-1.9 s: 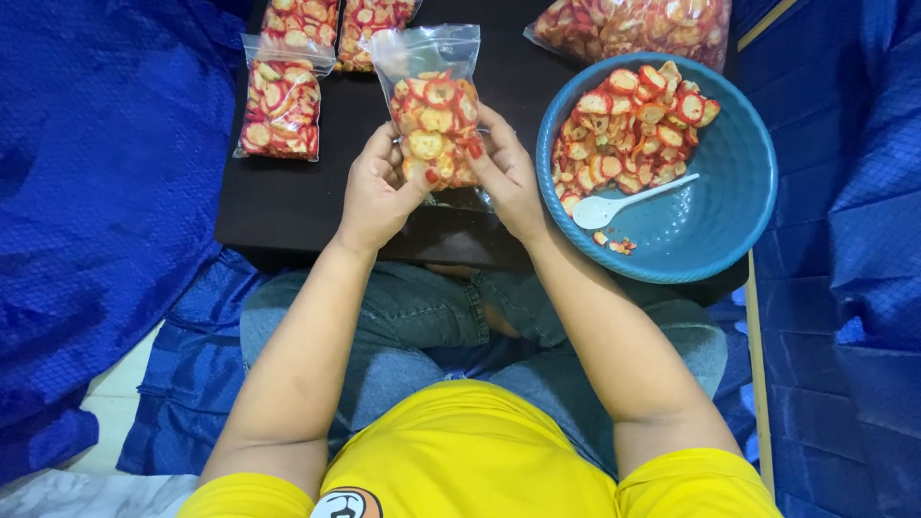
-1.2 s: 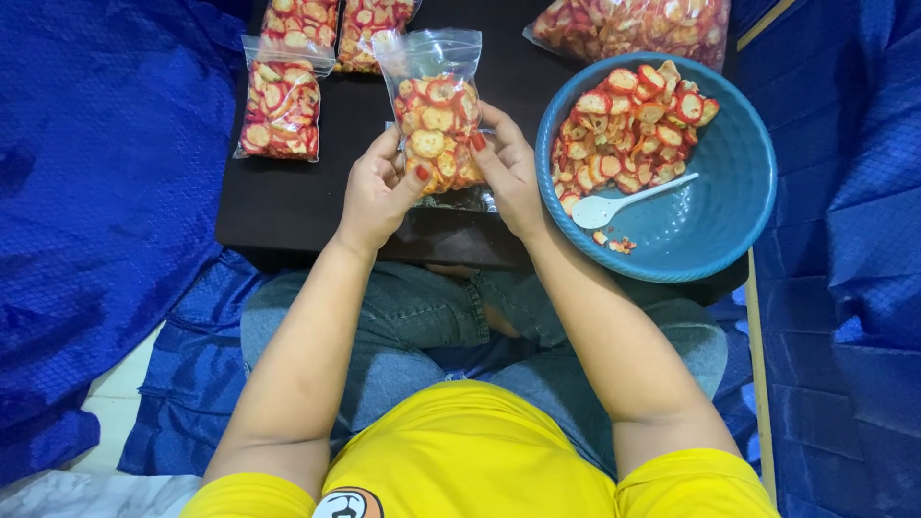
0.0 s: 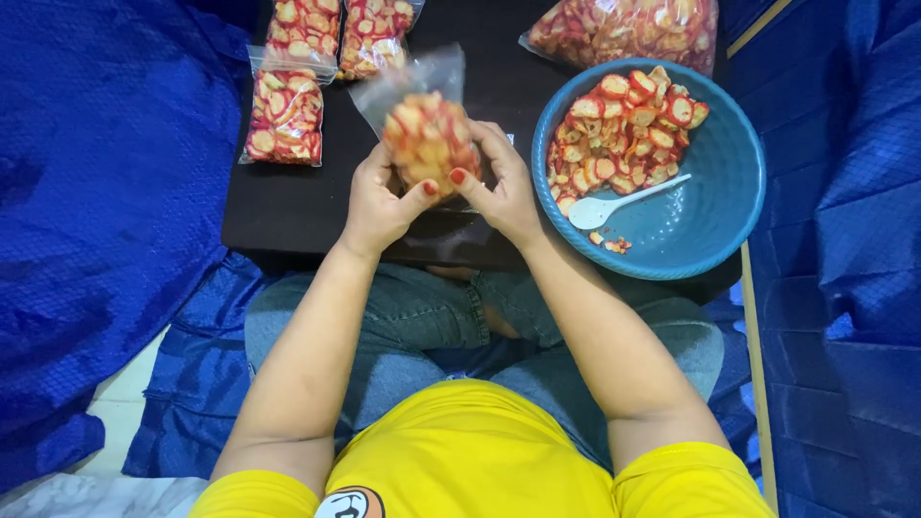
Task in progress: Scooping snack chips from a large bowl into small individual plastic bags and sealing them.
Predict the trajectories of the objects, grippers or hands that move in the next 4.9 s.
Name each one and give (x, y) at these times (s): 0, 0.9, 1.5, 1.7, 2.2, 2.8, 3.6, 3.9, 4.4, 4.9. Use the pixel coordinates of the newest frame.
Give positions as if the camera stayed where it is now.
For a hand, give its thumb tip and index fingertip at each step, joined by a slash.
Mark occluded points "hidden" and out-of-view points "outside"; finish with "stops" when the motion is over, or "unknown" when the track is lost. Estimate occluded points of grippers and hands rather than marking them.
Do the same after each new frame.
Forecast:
small zip bag filled with chips: (424, 132) (445, 193) (447, 197) (445, 197) (446, 198) (450, 202) (456, 208) (457, 202) (462, 212) (447, 211)
left hand: (446, 184)/(428, 143) (439, 172)/(433, 160) (446, 176)/(438, 162) (447, 174)/(437, 160) (445, 173)/(441, 173) (456, 189)/(444, 171) (456, 184)/(452, 189) (457, 190)/(453, 188) (462, 200)/(458, 196) (433, 191)/(430, 189)
right hand: (448, 174)/(450, 128) (457, 163)/(451, 159) (454, 164)/(450, 160) (454, 163)/(450, 161) (457, 160)/(452, 170) (462, 162)/(457, 177) (457, 186)/(455, 181) (463, 183)/(461, 181) (462, 200)/(464, 197) (442, 256)/(457, 159)

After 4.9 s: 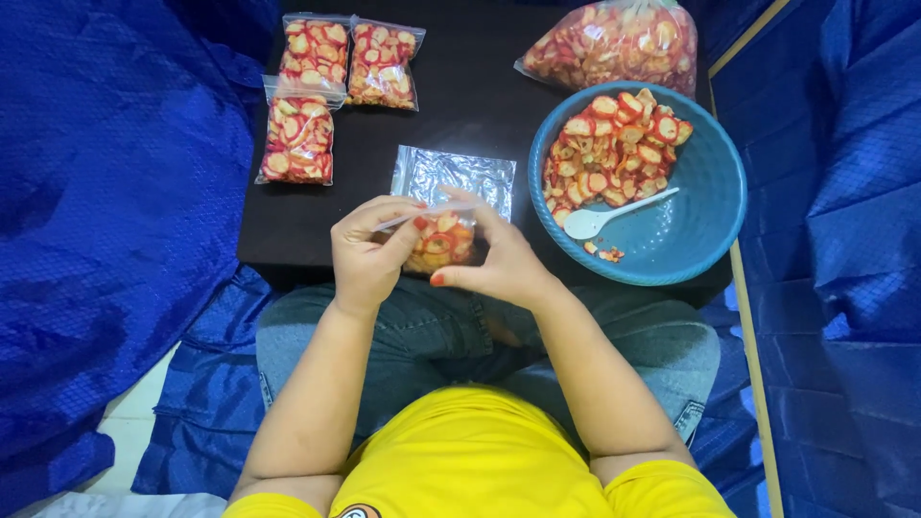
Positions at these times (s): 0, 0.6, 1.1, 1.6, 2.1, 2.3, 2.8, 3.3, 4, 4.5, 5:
small zip bag filled with chips: (439, 239) (426, 228) (439, 184) (379, 153) (376, 153) (374, 152) (371, 150) stops
empty clear zip bag: (455, 181) (455, 181) (455, 181) (455, 181) (455, 181) (455, 181) (455, 181) (455, 181) (455, 181) (469, 214) (477, 158)
left hand: (425, 220)/(422, 219) (368, 203)/(365, 181) (424, 224)/(420, 194) (427, 231)/(424, 226) (424, 229)/(420, 228) (422, 229)/(419, 230) (419, 230)/(420, 231) (415, 227)/(408, 219) (398, 216)/(407, 199) (431, 254)/(427, 242) (465, 219)/(475, 220)
right hand: (436, 283)/(447, 189) (439, 242)/(460, 186) (453, 191)/(469, 153) (397, 198)/(408, 131) (395, 192)/(390, 172) (396, 192)/(391, 182) (401, 181)/(388, 188) (404, 178)/(389, 178) (440, 285)/(443, 246) (467, 250)/(459, 249) (466, 241)/(477, 212)

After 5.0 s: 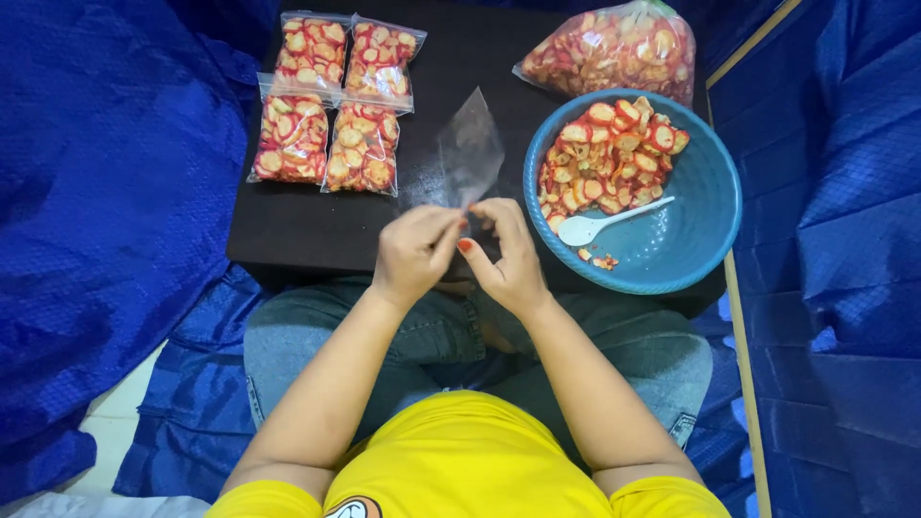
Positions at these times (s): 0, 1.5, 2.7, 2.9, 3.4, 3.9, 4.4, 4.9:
empty clear zip bag: (469, 152) (442, 166) (422, 156) (433, 159) (428, 164) (435, 164) (442, 179) (444, 191)
left hand: (458, 217)/(468, 218) (457, 235)/(455, 240) (434, 218)/(426, 224) (440, 218)/(431, 223) (450, 222)/(439, 231) (461, 242)/(450, 247) (467, 249)/(452, 168) (472, 250)/(466, 189)
right hand: (459, 239)/(470, 210) (477, 221)/(466, 219) (454, 238)/(471, 255) (464, 234)/(457, 226) (460, 229)/(451, 208) (474, 228)/(480, 181) (475, 229)/(468, 194) (471, 237)/(457, 209)

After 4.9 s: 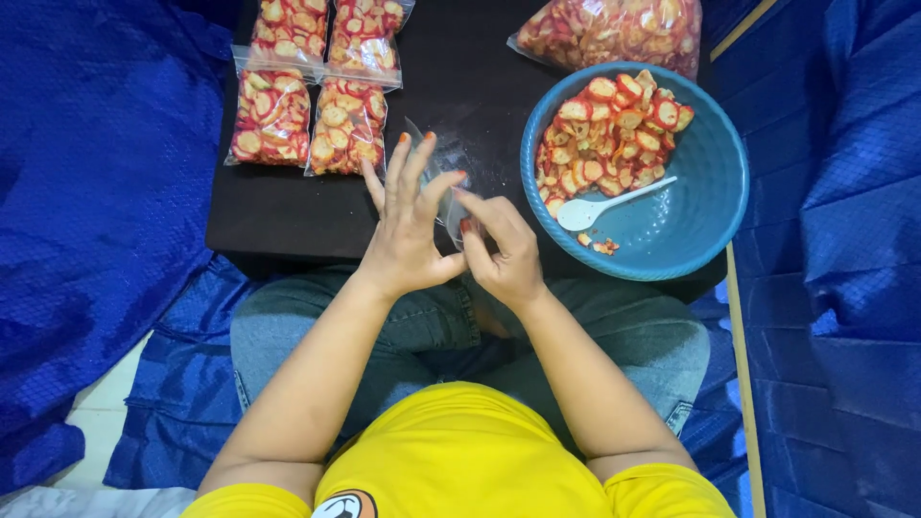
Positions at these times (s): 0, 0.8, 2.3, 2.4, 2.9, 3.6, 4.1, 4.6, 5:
empty clear zip bag: (443, 184) (436, 178) (435, 180) (434, 181) (432, 178) (424, 155) (437, 150) (430, 155) (433, 159)
left hand: (469, 237)/(463, 173) (466, 236)/(465, 170) (471, 223)/(461, 164) (470, 224)/(459, 161) (469, 224)/(435, 154) (440, 207)/(445, 173) (436, 199)/(434, 197) (433, 201)/(425, 195) (429, 200)/(425, 187)
right hand: (469, 224)/(454, 195) (466, 221)/(447, 211) (429, 258)/(431, 223) (427, 255)/(431, 224) (441, 261)/(452, 188) (423, 285)/(431, 205) (418, 294)/(410, 222) (415, 286)/(416, 202) (413, 286)/(409, 210)

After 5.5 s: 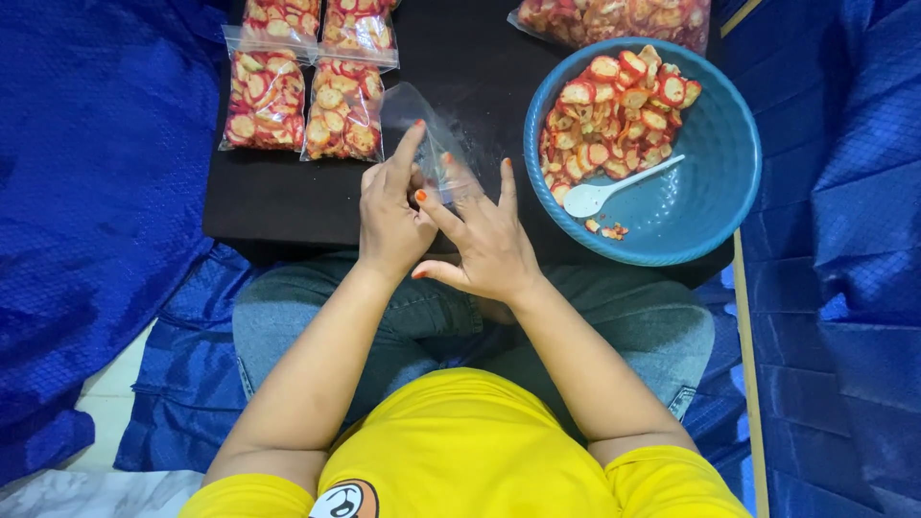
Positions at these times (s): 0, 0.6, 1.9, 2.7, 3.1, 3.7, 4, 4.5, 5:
empty clear zip bag: (427, 142) (430, 146) (442, 149) (449, 166) (469, 194) (474, 195) (478, 201) (484, 209) (487, 209)
white plastic spoon: (612, 189) (612, 189) (612, 189) (612, 189) (612, 189) (612, 189) (612, 189) (612, 189) (611, 211)
left hand: (423, 186)/(420, 126) (432, 189)/(432, 129) (449, 217)/(455, 146) (472, 226)/(491, 142) (513, 232)/(495, 181) (519, 239)/(496, 172) (508, 231)/(502, 176) (529, 248)/(504, 182) (529, 253)/(509, 178)
right hand: (413, 277)/(412, 196) (413, 273)/(425, 188) (477, 222)/(473, 168) (488, 242)/(491, 165) (595, 230)/(581, 200) (533, 293)/(512, 245) (496, 271)/(489, 241) (499, 288)/(494, 262) (642, 218)/(630, 207)

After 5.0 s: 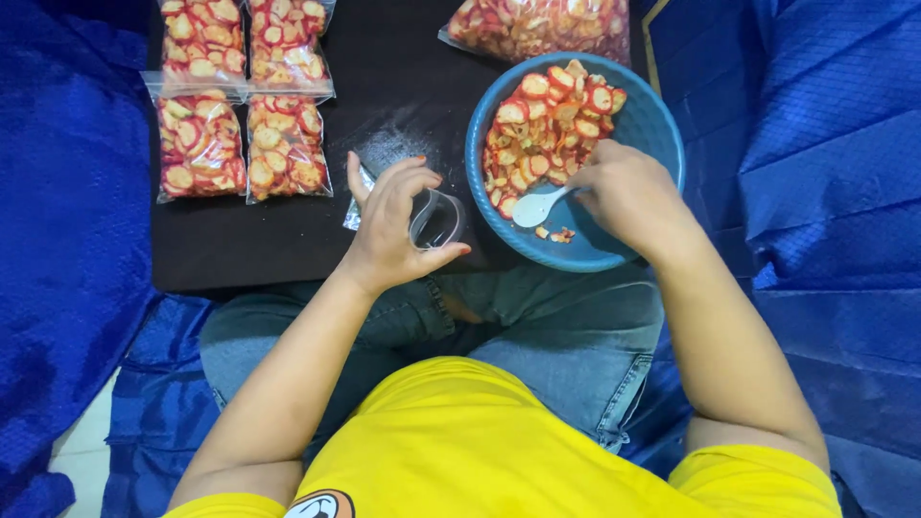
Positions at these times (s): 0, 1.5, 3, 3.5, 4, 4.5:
white plastic spoon: (553, 197) (571, 226) (531, 224) (536, 220) (533, 229) (484, 201)
large blue bowl of chips: (576, 161) (575, 168) (557, 182) stops
right hand: (587, 199)/(575, 189) (594, 233)/(593, 233) (554, 231)/(542, 236) (559, 231)/(543, 235) (562, 237)/(545, 235) (522, 223)/(499, 209)

